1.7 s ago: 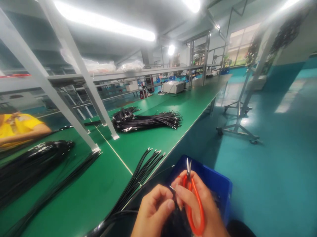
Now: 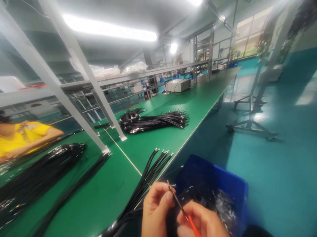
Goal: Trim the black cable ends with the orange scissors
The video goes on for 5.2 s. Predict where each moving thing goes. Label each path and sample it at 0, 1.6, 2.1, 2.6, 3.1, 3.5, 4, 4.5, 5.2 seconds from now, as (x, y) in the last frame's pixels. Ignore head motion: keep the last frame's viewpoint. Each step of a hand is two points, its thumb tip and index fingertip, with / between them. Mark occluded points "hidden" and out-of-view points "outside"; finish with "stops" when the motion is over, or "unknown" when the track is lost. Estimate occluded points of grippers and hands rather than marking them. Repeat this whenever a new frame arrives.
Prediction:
orange scissors: hidden hidden (197, 209) (204, 204) (211, 198) (216, 208) (208, 214) (206, 217) (199, 199)
black cable: (171, 194) (178, 189) (181, 188) (186, 188) (191, 193) (189, 191) (187, 195) (187, 193) (185, 200)
left hand: (195, 192)/(193, 194) (199, 188)/(200, 190) (200, 189)/(204, 191) (204, 190)/(209, 191) (207, 193)/(213, 199) (204, 192)/(210, 196) (203, 194)/(208, 199) (202, 194)/(208, 200) (208, 201)/(201, 208)

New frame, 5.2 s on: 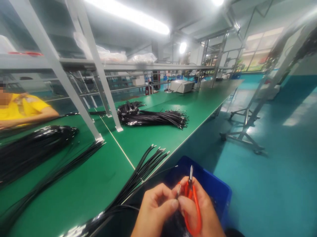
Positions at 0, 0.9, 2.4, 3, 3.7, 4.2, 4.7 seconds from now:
orange scissors: (192, 197) (187, 211) hidden (191, 211) (182, 198) (194, 217) (191, 211)
black cable: (177, 196) (174, 191) (171, 193) (172, 191) (175, 192) (167, 190) (169, 194)
left hand: (201, 200)/(192, 206) (193, 195)/(196, 201) (194, 195)/(190, 200) (194, 194)/(191, 200) (194, 196)/(198, 205) (189, 191)/(187, 196) (192, 194)/(190, 200)
right hand: (199, 196)/(203, 186) (206, 205)/(199, 198) unknown

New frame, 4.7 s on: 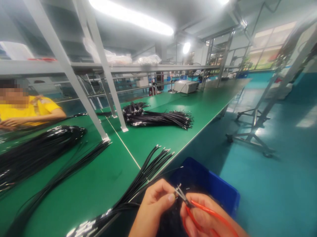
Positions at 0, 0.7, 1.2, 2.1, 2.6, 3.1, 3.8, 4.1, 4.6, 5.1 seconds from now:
orange scissors: (197, 211) (221, 202) (227, 205) (210, 201) (202, 199) (200, 202) (201, 200) (200, 198) (199, 197) (200, 200)
black cable: (168, 172) (168, 172) (162, 177) (188, 193) (185, 195) (181, 195) (182, 195) (181, 194) (178, 190) (179, 188)
left hand: (198, 194)/(196, 200) (199, 192)/(201, 197) (178, 192)/(181, 189) (207, 202)/(205, 204) (208, 197)/(205, 202) (203, 191)/(205, 198) (202, 190)/(200, 194) (190, 191)/(199, 185) (200, 196)/(201, 202) (203, 194)/(198, 199)
right hand: (215, 206)/(204, 209) (239, 199)/(231, 194) (238, 186)/(233, 183) (215, 190)/(220, 184) (211, 190)/(213, 185) (208, 194)/(210, 189) (208, 192)/(209, 187) (208, 189)/(210, 183) (208, 185)/(208, 184) (208, 188)/(212, 188)

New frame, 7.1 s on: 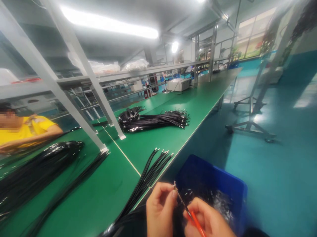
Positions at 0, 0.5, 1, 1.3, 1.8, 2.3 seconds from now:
orange scissors: hidden (192, 211) (193, 202) (194, 197) (199, 200) (207, 200)
black cable: (174, 190) (178, 189) (180, 188) (182, 194) (179, 191) (179, 193)
left hand: (198, 190)/(198, 193) (199, 191)/(202, 196) (201, 192)/(202, 195) (202, 196)/(205, 203) (203, 196)/(199, 200) (202, 196)/(200, 200)

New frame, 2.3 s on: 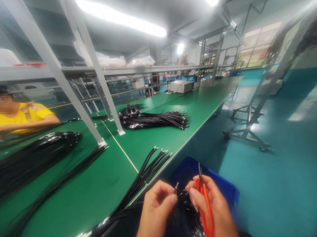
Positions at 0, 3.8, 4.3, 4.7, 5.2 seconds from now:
orange scissors: (204, 199) hidden (214, 201) (216, 203) (218, 205)
black cable: hidden hidden hidden (157, 184) (200, 200)
left hand: (198, 195)/(197, 199) (173, 175)/(169, 167) (170, 182)/(172, 181) (173, 184)/(176, 185) (215, 198)/(222, 200)

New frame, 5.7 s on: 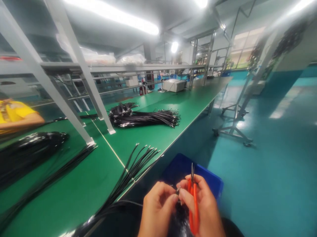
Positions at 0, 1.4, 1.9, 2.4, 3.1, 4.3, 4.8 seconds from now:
orange scissors: (193, 197) (184, 199) (184, 196) (186, 193) (185, 197) (184, 198) (175, 198)
black cable: (177, 192) (170, 191) (168, 190) (169, 189) (165, 187) (165, 186) (158, 185)
left hand: (197, 197)/(197, 201) (191, 187)/(189, 192) (185, 189)/(190, 181) (187, 193)/(190, 194) (188, 190)/(185, 197) (188, 189)/(182, 199) (182, 187)/(180, 193)
right hand: (201, 186)/(208, 179) (193, 188)/(196, 184) (193, 187)/(195, 183) (195, 185)/(196, 181) (192, 184)/(198, 179) (193, 184)/(196, 178) (192, 194)/(189, 191)

